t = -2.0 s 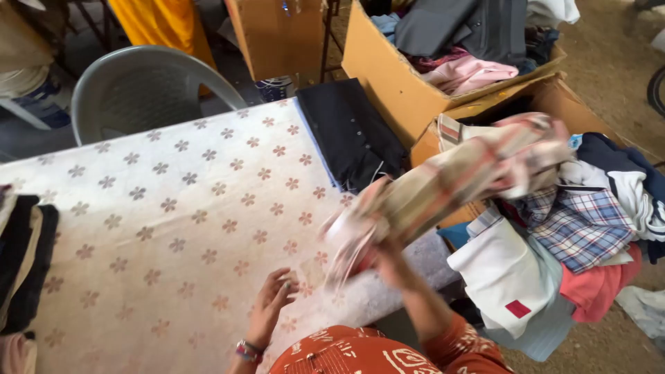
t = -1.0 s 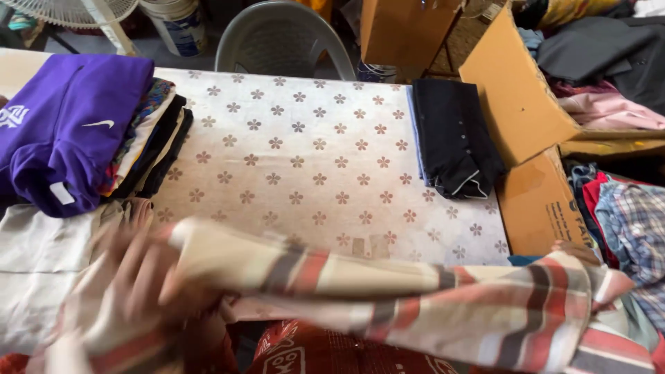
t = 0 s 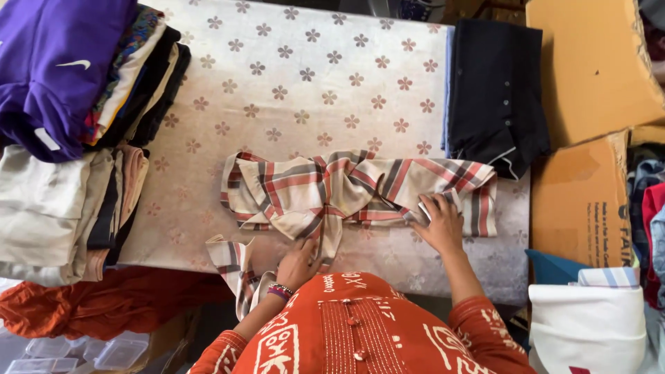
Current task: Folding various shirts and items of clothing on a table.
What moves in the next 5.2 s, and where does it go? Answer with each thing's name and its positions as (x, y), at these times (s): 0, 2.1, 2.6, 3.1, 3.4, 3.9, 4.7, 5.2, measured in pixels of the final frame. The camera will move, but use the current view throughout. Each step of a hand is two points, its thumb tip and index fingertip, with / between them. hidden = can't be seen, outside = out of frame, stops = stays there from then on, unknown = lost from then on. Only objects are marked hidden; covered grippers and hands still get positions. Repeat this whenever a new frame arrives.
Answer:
beige plaid shirt with red and black stripes: (348, 192) (228, 231) (229, 256) (289, 274) (346, 167) (366, 145) (366, 142) (360, 145)
right hand: (412, 225)/(421, 197) (419, 229)/(407, 218) (454, 204)/(446, 200) (576, 233)/(580, 224) (516, 85)/(522, 71) (416, 202)/(427, 177) (406, 209)/(425, 185) (449, 213)/(450, 203)

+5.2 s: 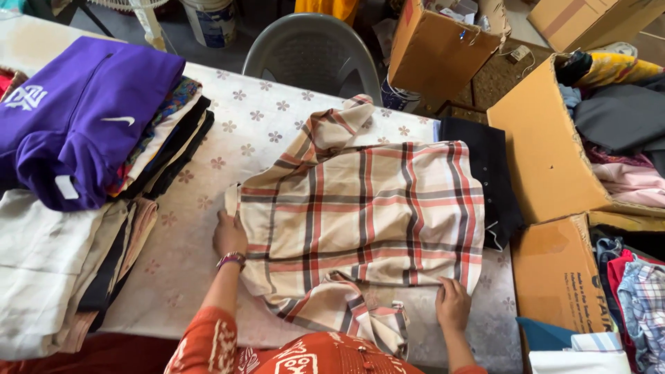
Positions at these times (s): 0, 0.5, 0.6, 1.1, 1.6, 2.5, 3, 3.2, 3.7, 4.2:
beige plaid shirt with red and black stripes: (359, 216) (316, 218) (314, 216) (315, 217) (316, 238) (328, 235) (329, 231) (334, 234) (333, 242) (331, 246)
left hand: (236, 216)/(226, 216) (203, 225)/(186, 206) (251, 264)/(243, 237) (327, 344)/(347, 308) (254, 330)/(259, 310) (211, 223)/(218, 228) (205, 278)/(201, 273) (203, 264)/(200, 266) (211, 272)/(200, 277) (211, 281)/(203, 270)
right hand: (440, 286)/(440, 276) (413, 314)/(414, 300) (414, 312)/(415, 296) (410, 308)/(412, 296) (427, 331)/(423, 318) (449, 294)/(446, 287) (445, 295)/(447, 297) (454, 294)/(457, 297) (454, 308)/(462, 309) (287, 269)/(298, 250)

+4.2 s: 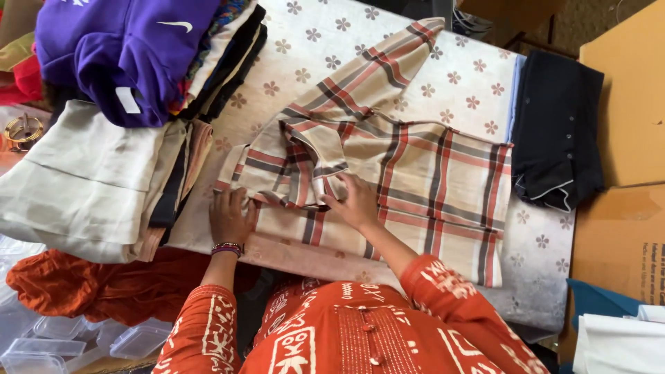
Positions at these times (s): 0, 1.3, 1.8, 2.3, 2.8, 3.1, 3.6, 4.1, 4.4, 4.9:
beige plaid shirt with red and black stripes: (374, 177) (379, 170) (372, 176) (366, 175) (367, 171) (368, 169) (352, 195) (354, 209) (351, 207) (349, 201)
left hand: (251, 201)/(244, 190) (247, 196)/(247, 191) (236, 178)/(234, 172) (270, 108)/(262, 108) (317, 74)/(305, 68) (304, 58)/(301, 60) (249, 163)/(251, 165) (258, 130)/(241, 124) (264, 130)/(257, 119) (388, 136)/(388, 130)
right hand: (327, 196)/(339, 178) (485, 235)/(508, 207) (476, 216)/(502, 203) (458, 174)/(478, 157) (469, 149)/(478, 126) (481, 145)/(479, 139) (470, 235)/(471, 226) (443, 229)/(462, 206) (440, 227)/(460, 205) (439, 226)/(459, 205)

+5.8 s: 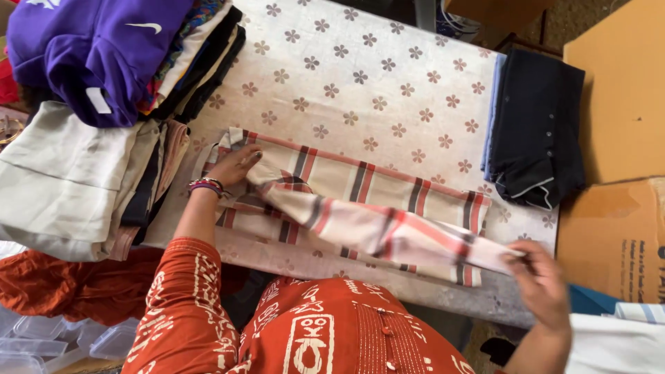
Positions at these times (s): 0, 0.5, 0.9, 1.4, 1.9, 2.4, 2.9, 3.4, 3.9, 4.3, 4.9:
beige plaid shirt with red and black stripes: (343, 208) (358, 206) (363, 211) (354, 207) (363, 210) (316, 196) (306, 193) (420, 209) (383, 178) (384, 182) (445, 216)
left hand: (258, 157)/(259, 149) (260, 163)/(261, 162) (262, 158)/(262, 153) (320, 185)/(323, 162) (344, 198)/(335, 164) (281, 190)/(278, 178) (295, 212)/(277, 168) (330, 236)/(353, 224) (333, 191)/(326, 177) (328, 201)/(327, 193) (391, 219)/(396, 197)
right hand: (500, 261)/(498, 251) (487, 266)/(487, 256) (487, 243)/(487, 236) (476, 238)/(491, 240) (491, 228)/(504, 217) (359, 217)/(360, 187) (367, 225)/(363, 223) (463, 182)/(447, 173) (415, 199)/(428, 190) (413, 215)/(417, 210) (449, 237)/(448, 219)

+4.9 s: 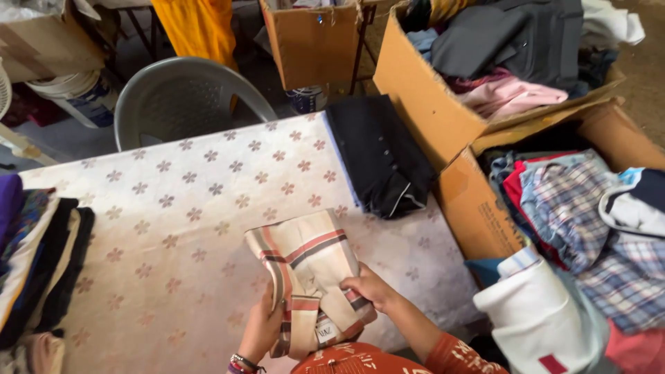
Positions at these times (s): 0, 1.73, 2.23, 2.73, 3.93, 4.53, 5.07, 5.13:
beige plaid shirt with red and black stripes: (312, 275) (372, 141) stops
blue and white plaid shirt: (597, 229) (594, 234) (611, 204) (267, 250) (330, 243) outside (248, 255) (255, 255)
right hand: (341, 283)/(337, 267) (528, 193)/(545, 178) (644, 146)/(645, 151) outside (356, 285)/(361, 258) (421, 261)/(433, 245) (327, 219)/(326, 204) (330, 233)/(330, 215)

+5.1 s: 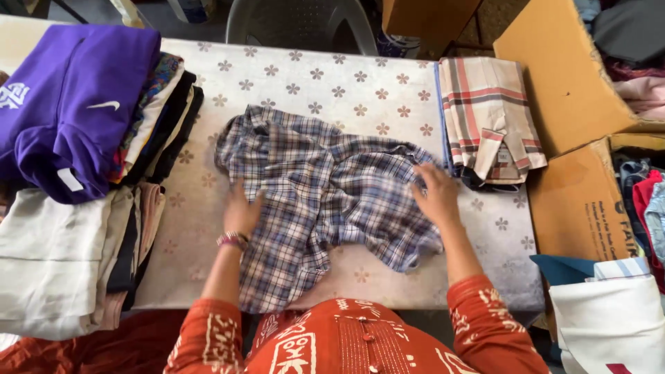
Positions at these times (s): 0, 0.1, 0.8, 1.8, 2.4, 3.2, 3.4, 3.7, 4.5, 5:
blue and white plaid shirt: (327, 192) (331, 194) (341, 188) (318, 181) (311, 187) (326, 212) (329, 214) (329, 222) (325, 217) (324, 212)
left hand: (264, 193)/(239, 177) (269, 212)/(246, 198) (271, 75)/(272, 62) (191, 168)/(188, 170) (249, 270)/(236, 266) outside outside (219, 254)/(206, 253) (205, 209)/(188, 200) (205, 174)/(198, 179)
right hand: (413, 185)/(418, 169) (407, 199)/(414, 182) (410, 237)/(422, 218) (409, 268)/(406, 259) (429, 262)/(428, 257) (445, 296)/(441, 291) (443, 301)/(440, 296) (439, 298)/(436, 290) (426, 303)/(429, 295) (433, 214)/(433, 209)

